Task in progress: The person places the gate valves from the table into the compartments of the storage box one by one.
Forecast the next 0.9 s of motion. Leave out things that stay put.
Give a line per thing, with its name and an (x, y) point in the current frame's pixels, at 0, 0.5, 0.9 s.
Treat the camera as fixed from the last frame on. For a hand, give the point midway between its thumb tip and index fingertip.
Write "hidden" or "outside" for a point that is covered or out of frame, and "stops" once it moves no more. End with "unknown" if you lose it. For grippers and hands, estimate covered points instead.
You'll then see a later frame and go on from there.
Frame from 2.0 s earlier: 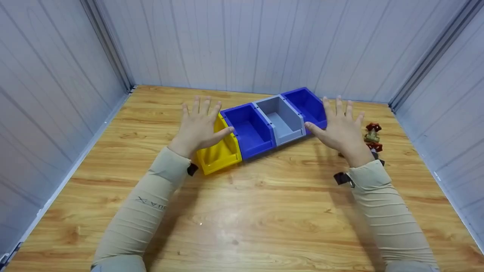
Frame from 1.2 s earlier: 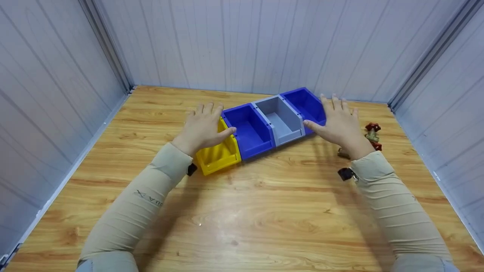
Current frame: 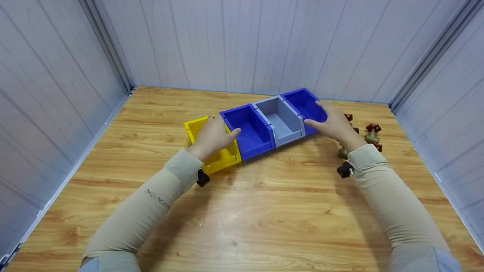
right hand: (308, 110) (304, 118) (303, 124)

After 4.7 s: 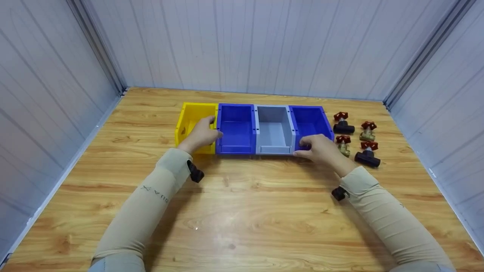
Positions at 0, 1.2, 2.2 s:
left hand: (216, 123) (217, 123) (203, 106)
right hand: (295, 151) (294, 151) (300, 136)

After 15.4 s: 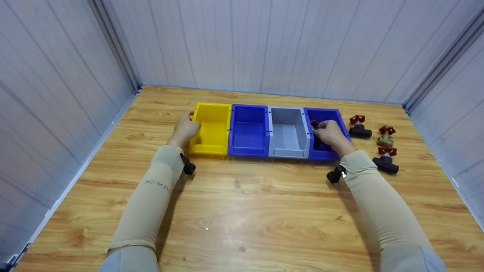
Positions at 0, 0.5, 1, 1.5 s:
right hand: (313, 129) (312, 129) (313, 123) (316, 117)

